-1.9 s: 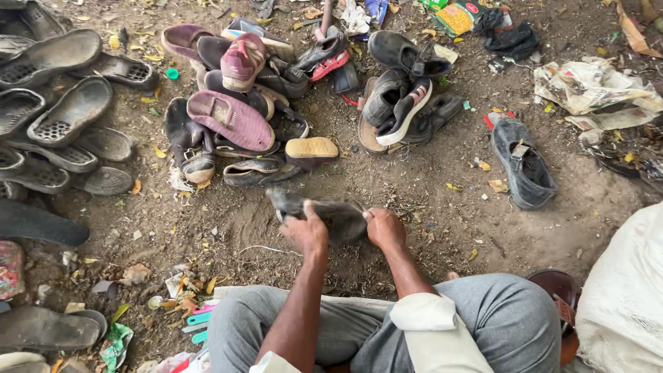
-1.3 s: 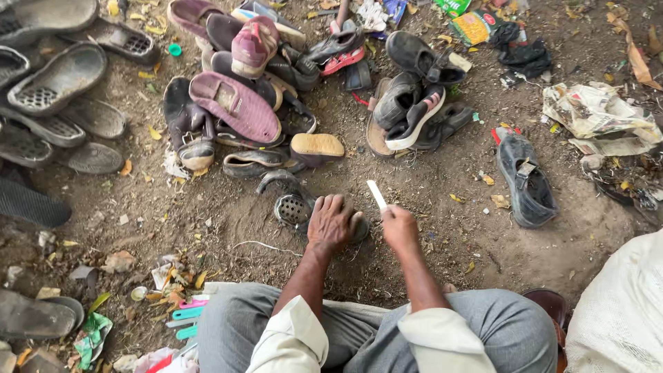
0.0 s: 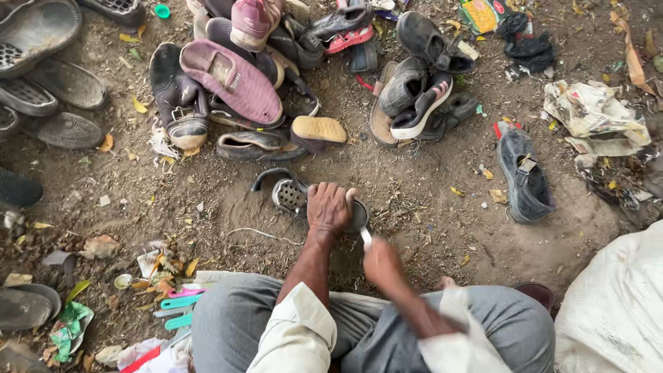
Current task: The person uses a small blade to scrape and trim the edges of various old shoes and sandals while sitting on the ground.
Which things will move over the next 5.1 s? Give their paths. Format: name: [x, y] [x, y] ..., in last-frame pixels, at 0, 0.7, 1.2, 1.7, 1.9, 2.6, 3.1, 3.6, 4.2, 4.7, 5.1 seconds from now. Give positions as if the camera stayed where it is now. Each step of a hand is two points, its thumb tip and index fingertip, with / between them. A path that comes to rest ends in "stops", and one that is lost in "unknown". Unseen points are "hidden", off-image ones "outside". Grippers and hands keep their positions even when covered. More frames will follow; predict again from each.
dusty black shoe with honeycomb sole: [319, 207] [322, 207] [319, 214] [315, 210] [319, 208] [326, 211] [350, 190] [366, 189] [330, 173] [320, 179] [320, 183]
small knife with red handle: [367, 238] [354, 237] [357, 217] [352, 230] [350, 229] [420, 224] [467, 209] [459, 207] [440, 204] stops
left hand: [356, 191]/[345, 199] [356, 181]/[342, 196] [363, 198]/[351, 180] [354, 186]/[343, 180] [338, 176]/[333, 167] [329, 241]/[315, 189] [358, 217]/[337, 174] [376, 207]/[358, 180] [332, 197]/[313, 165] [327, 195]/[303, 166] [327, 196]/[303, 170]
right hand: [369, 245]/[371, 250] [351, 242]/[351, 248] [354, 219]/[358, 224] [354, 239]/[353, 249] [354, 236]/[352, 243] [434, 239]/[435, 237] [479, 233]/[478, 225] [471, 230]/[470, 221] [454, 224]/[452, 218] stops

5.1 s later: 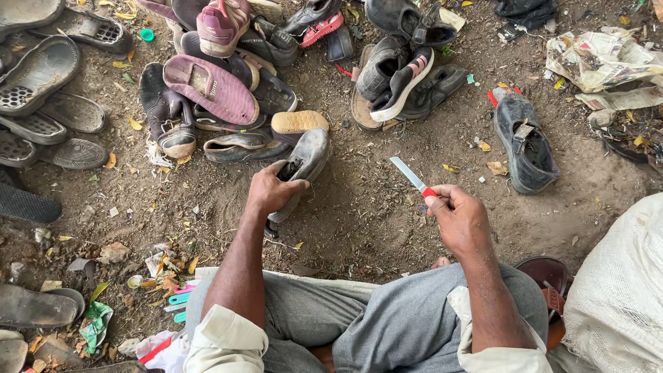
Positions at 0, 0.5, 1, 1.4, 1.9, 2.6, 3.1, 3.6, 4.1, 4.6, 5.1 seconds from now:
dusty black shoe with honeycomb sole: [300, 174] [307, 188] [308, 188] [316, 192] [324, 198] [322, 196] [324, 194] [325, 193] [326, 193] [328, 192] [322, 176]
small knife with red handle: [415, 180] [415, 179] [413, 183] [387, 192] [352, 192] [357, 189] [377, 180] [375, 188] [374, 189] [373, 190] [378, 186]
left hand: [307, 186]/[285, 163] [304, 178]/[306, 186] [304, 176]/[307, 185] [307, 174]/[317, 181] [316, 180]/[328, 188] [314, 177]/[328, 186] [318, 179]/[324, 184] [322, 182]/[326, 186] [330, 189]/[327, 182] [333, 193]/[328, 179] [326, 186]/[303, 158]
right hand: [429, 199]/[430, 194] [431, 200]/[430, 195] [429, 202]/[429, 196] [405, 207]/[402, 198] [367, 208]/[364, 195] [373, 208]/[373, 195] [389, 201]/[389, 190] [385, 207]/[386, 197] [383, 209]/[383, 198] [382, 209]/[383, 200] [388, 208]/[387, 199]

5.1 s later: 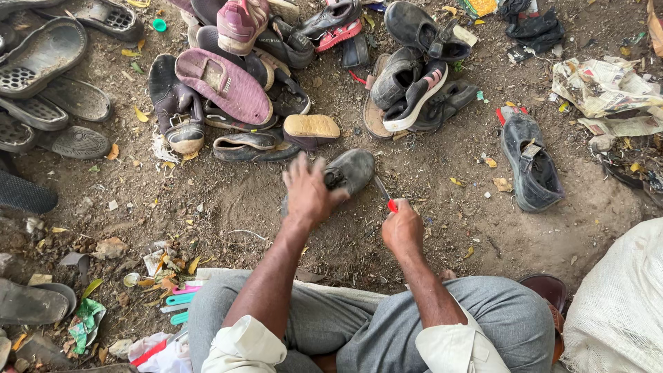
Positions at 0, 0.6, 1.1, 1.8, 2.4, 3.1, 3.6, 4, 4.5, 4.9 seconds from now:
dusty black shoe with honeycomb sole: [336, 180] [332, 185] [341, 178] [335, 187] [345, 194] [340, 198] stops
small knife with red handle: [386, 195] [384, 192] [396, 183] [396, 182] [401, 179] [360, 195] [375, 182] [346, 195] [341, 187] [355, 179]
small crumpled black cloth: hidden hidden hidden hidden [349, 168] [349, 168] [348, 170] [319, 175] [312, 177] [312, 176]
left hand: [339, 191]/[318, 162] [352, 186]/[327, 159] [335, 179]/[332, 187] [294, 193]/[289, 191] [365, 259]/[373, 245] [352, 277]/[349, 265] [358, 277]/[353, 268] [361, 275]/[355, 268] [365, 273]/[367, 259] [365, 270]/[359, 261]
right hand: [396, 216]/[395, 208] [392, 208]/[393, 204] [403, 203]/[403, 197] [403, 202]/[404, 195] [406, 199]/[408, 194] [376, 201]/[377, 197] [387, 188]/[389, 184] [361, 202]/[363, 194] [359, 201]/[357, 190] [375, 195]/[372, 183]

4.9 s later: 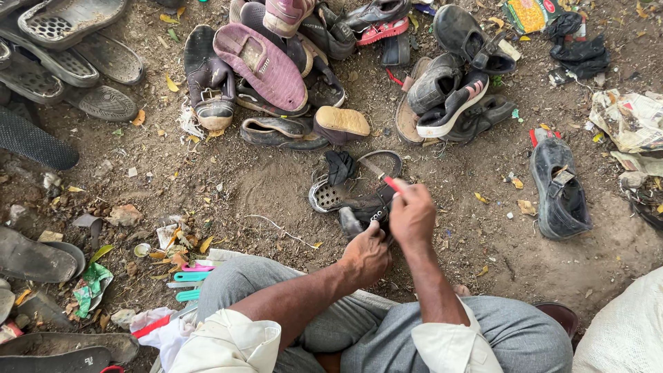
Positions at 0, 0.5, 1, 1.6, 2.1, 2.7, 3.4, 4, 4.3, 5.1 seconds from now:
dusty black shoe with honeycomb sole: [358, 193] [359, 173] [361, 171] [359, 170] [357, 168] [355, 170] [358, 171] [354, 170] [355, 172] [364, 179]
small knife with red handle: [382, 175] [441, 154] [405, 195] [390, 196] [383, 196] [381, 198] [376, 203] [364, 205] [365, 212] [366, 225]
left hand: [379, 268]/[374, 258] [326, 166]/[323, 151] [383, 180]/[370, 144] [378, 176]/[368, 151] [378, 172]/[368, 160] [383, 176]/[369, 169] [383, 168]/[369, 162] [382, 166]/[372, 163] [378, 167]/[373, 164] [372, 173]/[370, 162]
right hand: [401, 194]/[400, 182] [443, 183]/[445, 172] [412, 218]/[411, 208] [394, 204]/[393, 199] [388, 209]/[387, 203] [384, 205]/[385, 201] [380, 213]/[376, 218] [366, 212]/[362, 213] [365, 217]/[362, 215] [372, 237]/[373, 238]

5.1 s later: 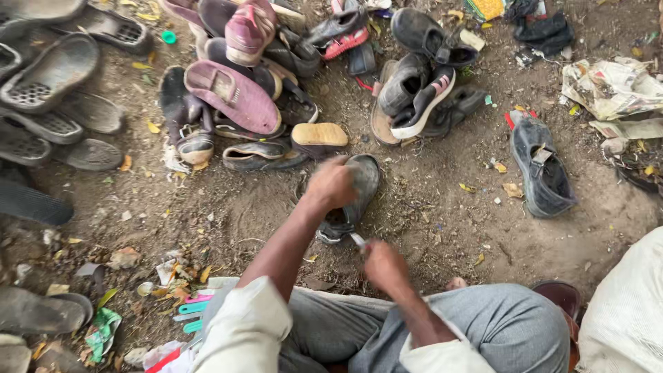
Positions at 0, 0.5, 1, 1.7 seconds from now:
dusty black shoe with honeycomb sole: [347, 197] [337, 189] stops
small knife with red handle: [358, 240] [420, 230] [328, 224] [323, 223]
left hand: [354, 190]/[351, 179] [303, 174]/[300, 175] [306, 173]/[301, 173] [333, 206]/[320, 181]
right hand: [366, 252]/[367, 252] [426, 239]/[429, 233] [328, 225]/[327, 225] [326, 228]/[321, 233]

